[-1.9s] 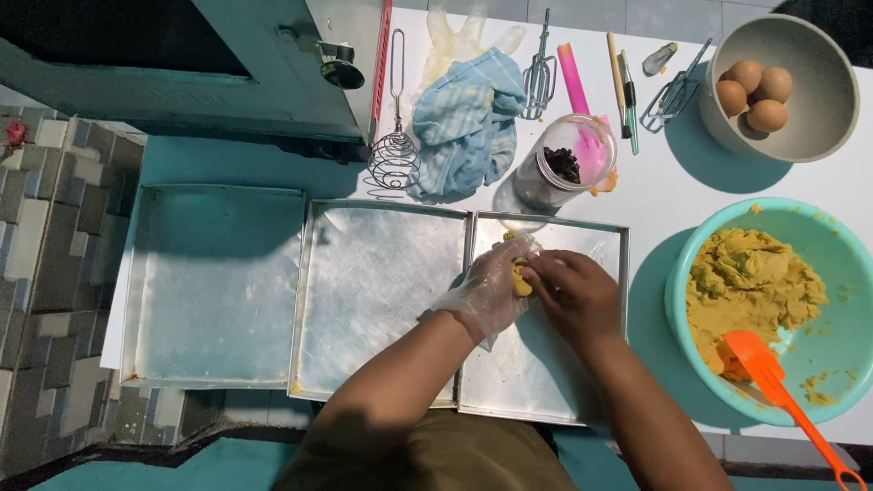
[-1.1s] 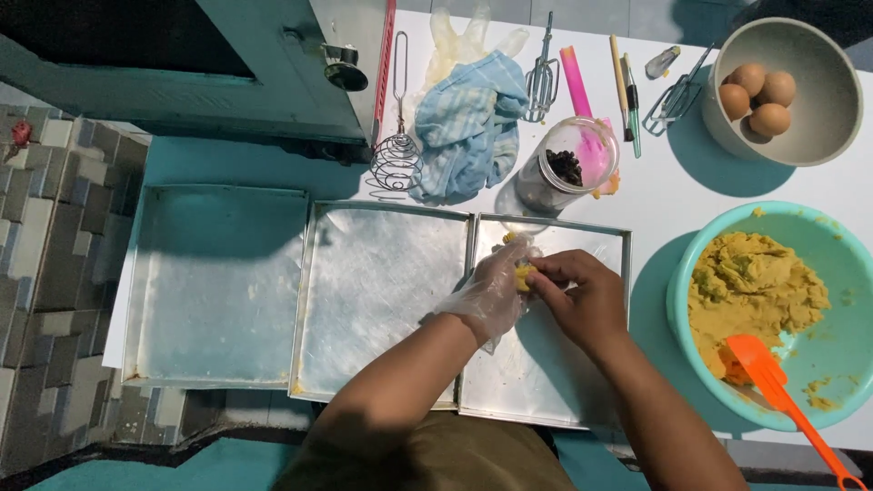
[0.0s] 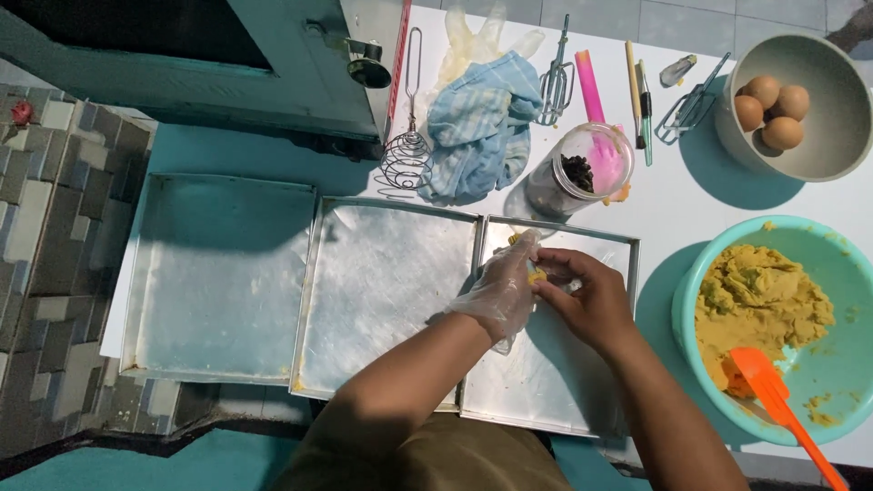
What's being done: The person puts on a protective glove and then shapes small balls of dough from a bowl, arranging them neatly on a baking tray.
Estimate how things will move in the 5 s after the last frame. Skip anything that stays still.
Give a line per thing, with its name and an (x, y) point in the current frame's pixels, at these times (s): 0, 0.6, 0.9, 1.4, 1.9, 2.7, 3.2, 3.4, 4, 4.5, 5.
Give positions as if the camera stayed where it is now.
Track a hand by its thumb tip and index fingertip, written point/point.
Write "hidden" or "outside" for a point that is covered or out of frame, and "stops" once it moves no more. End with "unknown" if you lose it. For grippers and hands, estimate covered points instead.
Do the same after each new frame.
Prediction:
left hand: (546, 233)/(547, 254) (540, 245)/(539, 257) (545, 243)/(543, 258) (544, 250)/(545, 264) (530, 242)/(534, 256) (544, 231)/(552, 248) (521, 230)/(535, 251) (527, 229)/(540, 250) (533, 239)/(539, 253) (542, 250)/(544, 257) (540, 237)/(543, 255)
right hand: (533, 284)/(541, 253) (533, 278)/(540, 267) (537, 280)/(544, 268) (535, 276)/(541, 265) (527, 292)/(529, 263) (531, 293)/(548, 247) (530, 298)/(526, 265) (529, 294)/(534, 256) (532, 294)/(527, 255) (525, 285)/(535, 267) (527, 289)/(531, 264)

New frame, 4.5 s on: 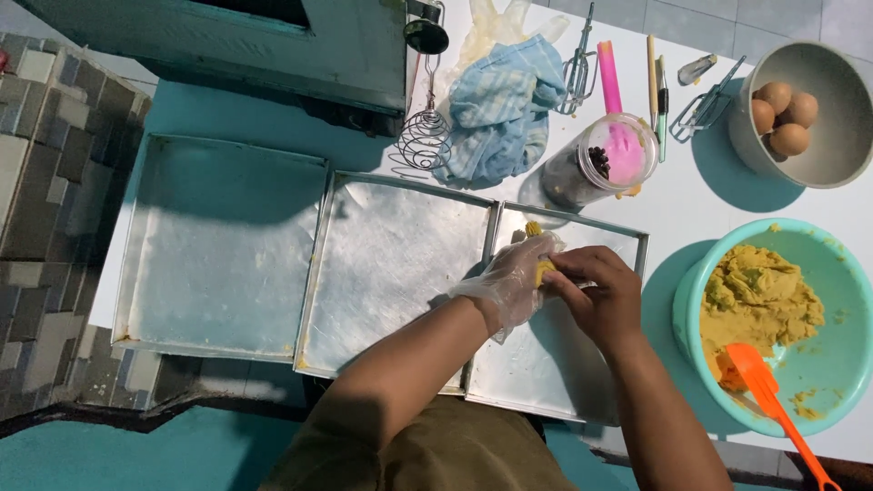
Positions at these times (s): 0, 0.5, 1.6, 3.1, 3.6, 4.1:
small lump of yellow dough: (543, 273) (543, 275) (547, 271) (539, 280) (539, 291) (540, 273)
right hand: (542, 274)/(554, 257) (543, 278)/(549, 253) (545, 274)/(554, 249) (537, 291)/(543, 263) (540, 274)/(554, 269) (535, 290)/(545, 254)

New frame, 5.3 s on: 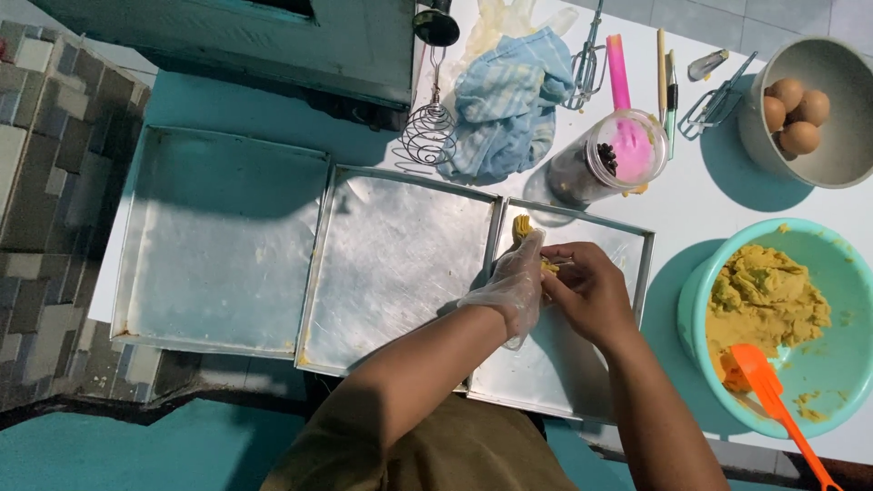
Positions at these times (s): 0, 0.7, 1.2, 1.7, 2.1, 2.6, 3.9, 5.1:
small lump of yellow dough: (550, 267) (547, 264) (547, 264) (546, 263) (543, 271) (528, 363) (502, 365) (429, 335)
metal piping nozzle: hidden (522, 241) (521, 245) (516, 247) (519, 250) (521, 253) hidden (407, 291)
left hand: (552, 228)/(546, 249) (548, 239)/(549, 255) (550, 242)/(552, 259) (541, 234)/(550, 254) (521, 229)/(555, 245) (512, 299)/(550, 353) (505, 318)/(514, 333) (420, 296)/(433, 302)
right hand: (539, 275)/(545, 252) (541, 268)/(545, 253) (541, 269)/(544, 254) (549, 269)/(547, 254) (541, 266)/(549, 260) (537, 264)/(540, 268) (516, 408)/(514, 316) (544, 277)/(529, 242)

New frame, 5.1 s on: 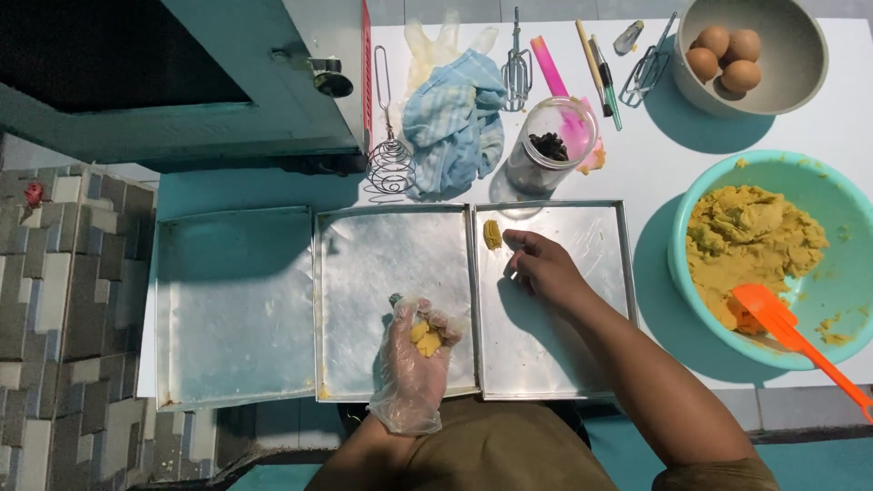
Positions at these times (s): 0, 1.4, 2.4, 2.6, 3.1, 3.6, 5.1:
small lump of yellow dough: (426, 338) (421, 346) (418, 346) (418, 345) (421, 346) (425, 345) (452, 347)
metal piping nozzle: (397, 303) (391, 310) (389, 310) (390, 310) (391, 310) (395, 308) (429, 325)
left hand: (408, 305)/(423, 308) (402, 313)/(420, 314) (401, 314)/(418, 313) (400, 313)/(418, 314) (404, 313)/(421, 314) (405, 314)/(423, 311) (417, 314)/(450, 315)
right hand: (523, 262)/(505, 234) (501, 286)/(487, 253) (526, 281)/(517, 248) (532, 280)/(524, 247) (515, 281)/(501, 247) (518, 283)/(502, 252) (624, 315)/(628, 291)

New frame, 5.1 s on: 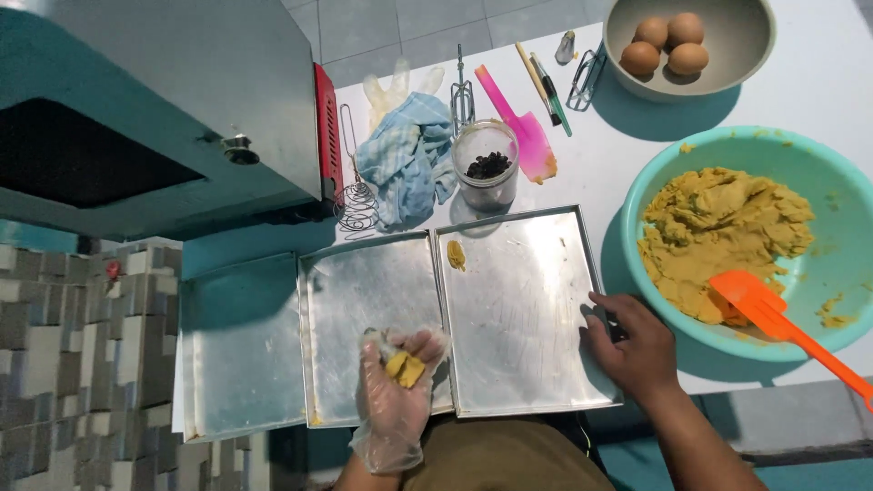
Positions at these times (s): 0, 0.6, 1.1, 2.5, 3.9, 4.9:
small lump of yellow dough: (405, 368) (402, 357) (384, 396) (348, 424) (391, 346) (496, 287)
metal piping nozzle: (382, 349) (376, 341) (354, 383) (321, 401) (363, 312) (464, 272)
left hand: (369, 340)/(403, 338) (359, 338)/(388, 330) (336, 379)/(362, 376) (313, 399)/(341, 391) (363, 316)/(393, 298) (480, 288)/(484, 251)
right hand: (592, 321)/(593, 296) (609, 322)/(601, 301) (608, 324)/(601, 302) (602, 321)/(601, 307) (601, 319)/(600, 309) (500, 299)/(502, 284)

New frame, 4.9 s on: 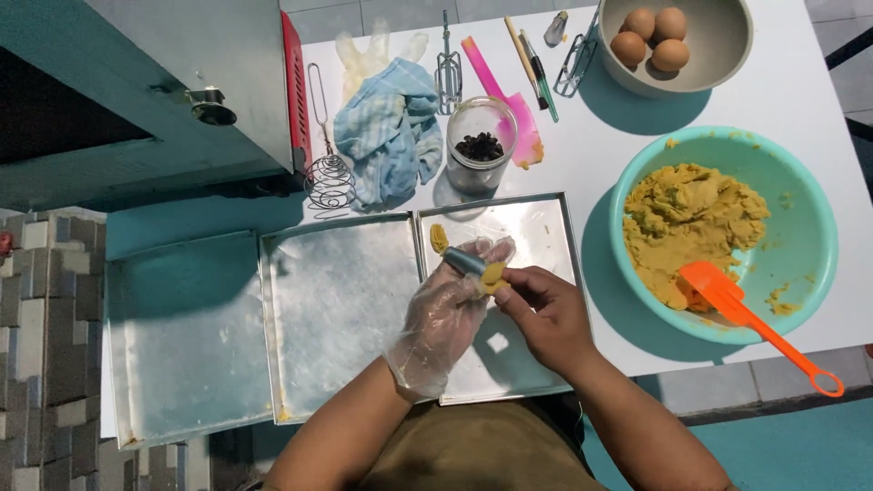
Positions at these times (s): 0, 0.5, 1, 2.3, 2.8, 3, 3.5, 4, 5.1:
small lump of yellow dough: (495, 278) (492, 279) (492, 287) (479, 292) (471, 312) (480, 312) (475, 310) (476, 305) (465, 306)
metal piping nozzle: (464, 262) (457, 267) (446, 276) (462, 269) (458, 273) (463, 278) (461, 277) (461, 274) (442, 273)
left hand: (482, 280)/(484, 240) (492, 268)/(491, 258) (479, 255)/(482, 250) (433, 257)/(484, 266) (479, 272)/(483, 277) (475, 281)/(484, 275) (471, 278)/(476, 287) (476, 281)/(473, 282) (459, 259)/(468, 275)
right hand: (498, 291)/(499, 274) (495, 293)/(491, 280) (486, 302)/(499, 276) (486, 307)/(491, 286) (479, 322)/(476, 311) (492, 343)/(489, 318) (492, 343)/(486, 309) (479, 320)/(475, 300) (468, 316)/(469, 268)

